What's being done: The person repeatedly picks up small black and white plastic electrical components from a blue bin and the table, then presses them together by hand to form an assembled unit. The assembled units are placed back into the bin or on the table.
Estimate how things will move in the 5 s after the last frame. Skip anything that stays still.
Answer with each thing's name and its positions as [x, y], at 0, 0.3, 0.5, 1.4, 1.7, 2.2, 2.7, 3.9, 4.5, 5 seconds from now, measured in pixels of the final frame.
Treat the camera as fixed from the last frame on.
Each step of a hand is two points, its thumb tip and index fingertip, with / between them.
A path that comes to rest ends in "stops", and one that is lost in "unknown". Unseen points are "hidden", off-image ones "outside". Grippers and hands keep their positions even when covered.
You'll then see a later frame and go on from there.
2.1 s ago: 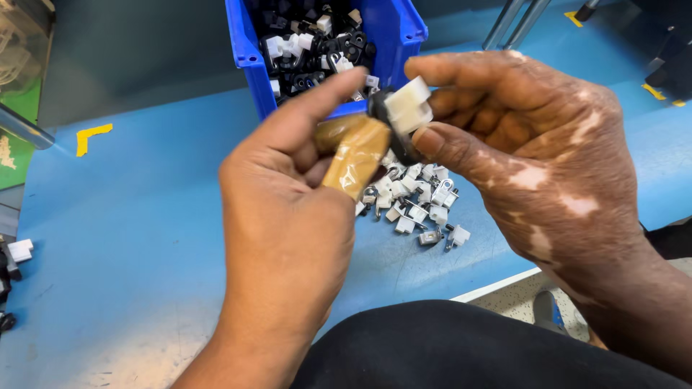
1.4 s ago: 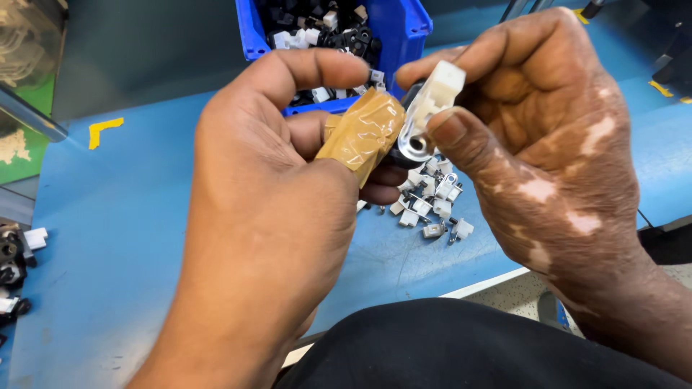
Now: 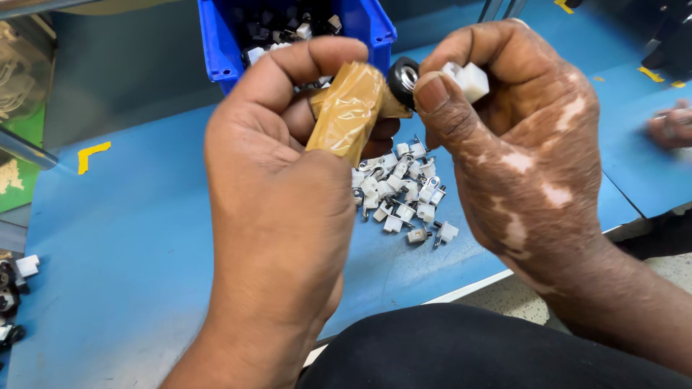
white plastic connector with metal tab: [466, 82] [402, 139] [433, 107] [378, 178] [372, 200] hidden hidden hidden hidden hidden
black oval rubber cover: [403, 82] [387, 102] [404, 99] [361, 175] [357, 199] hidden hidden hidden hidden hidden
white plastic connector with metal tab: [447, 232] [447, 232] [447, 232] [447, 232] [447, 232] [447, 232] [455, 209] [334, 142] hidden hidden
black oval rubber cover: hidden hidden hidden hidden hidden hidden [388, 316] [353, 160] [363, 120] [353, 134]
left hand: [353, 140]/[350, 83] [368, 91]/[345, 48] [379, 95]/[360, 48] [308, 168]/[337, 150] [348, 206]/[349, 183] [336, 242]/[326, 219] [380, 315]/[405, 261] [332, 187]/[328, 118] [357, 159]/[340, 119] [308, 137]/[313, 114]
right hand: [429, 103]/[437, 79] [407, 169]/[417, 111] [397, 135]/[421, 53] [387, 209]/[394, 164] [357, 224]/[366, 182] [454, 201]/[463, 183] [448, 220]/[458, 208] [369, 149]/[368, 117] [371, 160]/[399, 98] [371, 129]/[390, 102]

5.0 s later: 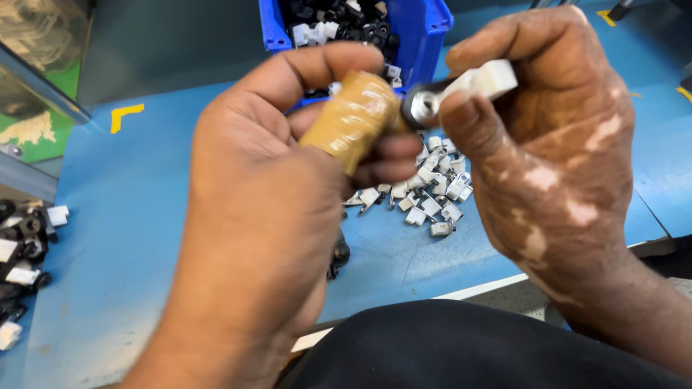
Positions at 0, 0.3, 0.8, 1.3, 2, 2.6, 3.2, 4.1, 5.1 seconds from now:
black oval rubber cover: [419, 108] [407, 95] [405, 130] [440, 119] [372, 80] hidden hidden hidden hidden
white plastic connector with metal tab: [441, 229] [441, 229] [441, 229] [441, 229] [441, 229] [429, 237] [409, 199] [378, 140] [376, 86]
black oval rubber cover: hidden hidden hidden hidden hidden [266, 219] [249, 194] [383, 189] [382, 162]
left hand: [370, 108]/[372, 86] [409, 50]/outside [385, 115]/[384, 48] [396, 127]/[427, 33] [240, 237]/[247, 212] [246, 236]/[250, 207] [243, 202]/[243, 175] [349, 148]/[360, 129] [364, 120]/[350, 75]
right hand: [450, 100]/[465, 77] [452, 105]/[453, 94] [428, 137]/[445, 92] [436, 171]/[483, 98] [426, 122]/[440, 71] [418, 246]/[426, 227] [405, 208]/[406, 190] [387, 160]/[375, 122] [391, 112]/[377, 77]

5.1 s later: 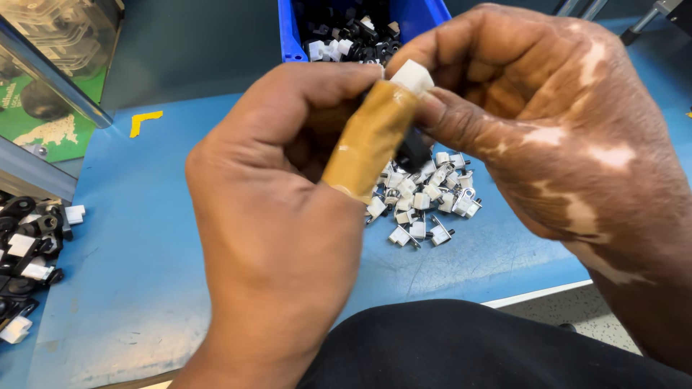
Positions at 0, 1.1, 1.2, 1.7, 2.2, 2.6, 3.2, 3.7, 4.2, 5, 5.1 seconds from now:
white plastic connector with metal tab: [411, 79] hidden [487, 78] [562, 68] [508, 109] [550, 102] [464, 134] [395, 31] hidden hidden hidden
black oval rubber cover: [412, 149] [424, 112] [433, 110] [460, 78] [438, 125] [476, 92] [435, 118] hidden hidden hidden hidden
white plastic connector with metal tab: [400, 236] [400, 236] [400, 236] [400, 236] [400, 236] [400, 236] [400, 236] [400, 236] [406, 245] [387, 152] [391, 152]
black oval rubber cover: hidden hidden hidden hidden hidden hidden hidden hidden hidden [359, 178] [348, 169]
left hand: [399, 107]/[389, 67] [411, 95]/[402, 70] [419, 99]/[405, 74] [444, 64]/[439, 25] [447, 63]/[429, 18] [442, 82]/[451, 32] [409, 123]/[406, 55] [253, 206]/[245, 195] [279, 228]/[276, 213] [330, 169]/[353, 158] [330, 165]/[363, 157]
right hand: [422, 103]/[409, 72] [451, 101]/[496, 56] [453, 108]/[493, 70] [491, 96]/[496, 75] [463, 137]/[495, 96] [448, 162]/[517, 82] [422, 184]/[475, 121] [457, 120]/[474, 21] [408, 259]/[398, 245] [394, 164]/[393, 119] [395, 166]/[399, 125]

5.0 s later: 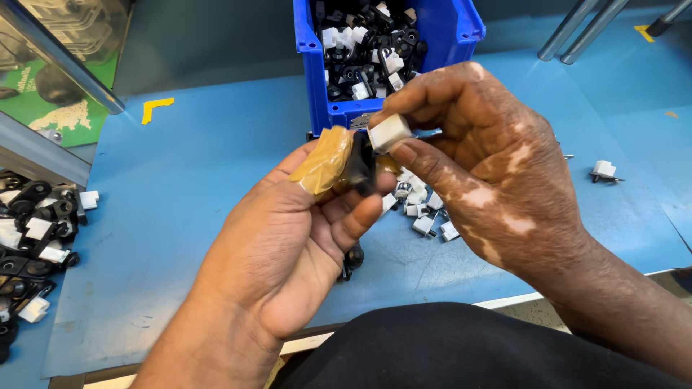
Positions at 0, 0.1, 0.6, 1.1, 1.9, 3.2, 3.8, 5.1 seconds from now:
white plastic connector with metal tab: [389, 133] [393, 132] [394, 134] [394, 85] [418, 79] [555, 62] [555, 126] [436, 49]
black oval rubber cover: [361, 162] [350, 152] [360, 148] [402, 137] [386, 124] [518, 21] [555, 86] hidden
left hand: [331, 152]/[356, 142] [331, 148]/[366, 141] [338, 152]/[370, 152] [375, 109]/[363, 58] [380, 95]/[370, 67] [477, 88]/[463, 13] [545, 73]/[537, 32] [262, 228]/[259, 208]
right hand: [396, 147]/[397, 100] [397, 149]/[402, 106] [414, 147]/[406, 107] [403, 103]/[392, 70] [393, 109]/[431, 38] [538, 95]/[540, 52] [542, 164]/[592, 78] [439, 243]/[441, 223]

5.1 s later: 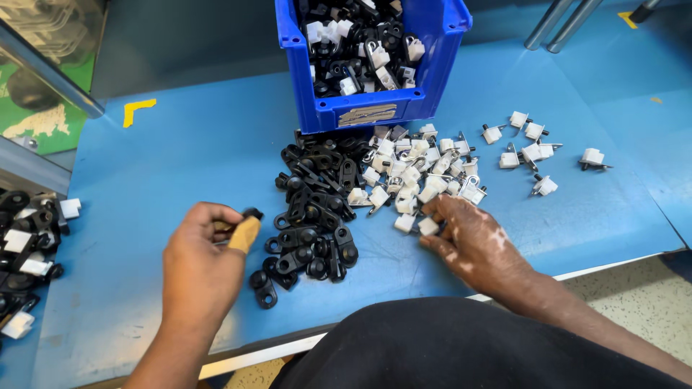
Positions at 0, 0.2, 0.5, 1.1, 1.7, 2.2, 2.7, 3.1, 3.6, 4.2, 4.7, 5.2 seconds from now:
white plastic connector with metal tab: [428, 226] [434, 204] [405, 165] [423, 131] [437, 116] [460, 77] [464, 94] [419, 130] [442, 163] [446, 61] hidden hidden
black oval rubber cover: [249, 217] [275, 191] [385, 184] [403, 144] [411, 158] [401, 114] [385, 102] [365, 131] [462, 122] [438, 56] hidden hidden
white plastic connector with metal tab: [404, 223] [404, 223] [404, 223] [404, 223] [404, 223] [404, 223] [404, 223] [404, 223] [404, 223] [404, 223] [399, 227] [409, 162]
black oval rubber cover: hidden hidden hidden hidden hidden hidden hidden hidden hidden hidden [299, 187] [386, 199]
left hand: [245, 235]/[242, 215] [261, 209]/[265, 181] [359, 156]/[372, 156] [375, 129]/[401, 130] [405, 112]/[393, 78] [354, 156]/[358, 99] [352, 127]/[339, 89] [357, 103]/[350, 41] [416, 162]/[416, 104] [271, 212]/[278, 189] [280, 191]/[289, 169] [355, 172]/[379, 167]
right hand: [425, 242]/[427, 222] [430, 216]/[417, 205] [422, 174]/[412, 137] [439, 149]/[431, 106] [423, 148]/[453, 81] [431, 113]/[443, 66] [402, 102]/[413, 96] [393, 166]/[406, 126] [425, 230]/[487, 140] [436, 101]/[444, 52] [400, 240]/[393, 229] [394, 188]/[403, 143]

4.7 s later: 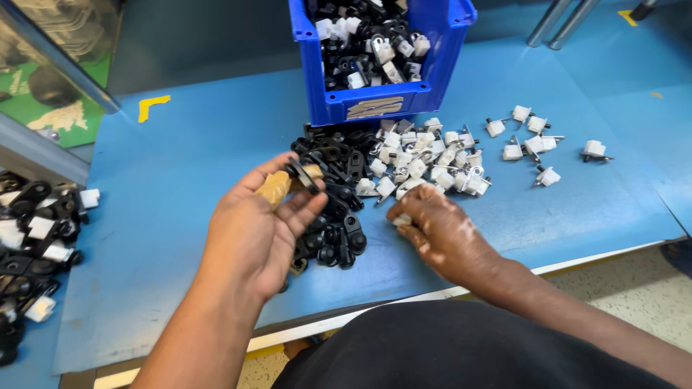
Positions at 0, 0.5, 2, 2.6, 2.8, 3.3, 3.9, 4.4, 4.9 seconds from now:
white plastic connector with metal tab: [402, 218] [413, 146] [423, 78] [469, 36] [478, 36] [528, 49] [491, 97] [453, 113] hidden
black oval rubber cover: [303, 176] [390, 184] [400, 119] [430, 73] [417, 98] hidden hidden [432, 92] hidden
left hand: [284, 180]/[292, 158] [359, 157]/[383, 152] [393, 114]/[387, 80] [396, 89]/[383, 35] [406, 43]/[390, 19] [429, 32]/outside [421, 108]/[415, 53] [399, 98]/[395, 57] [261, 255]/[253, 233]
right hand: [403, 231]/[396, 221] [398, 172]/[406, 128] [414, 107]/[457, 50] [441, 97]/[490, 33] [434, 61]/[470, 24] [455, 51]/[471, 42] [439, 139]/[489, 64] [417, 172]/[482, 100] [434, 86]/[441, 42]

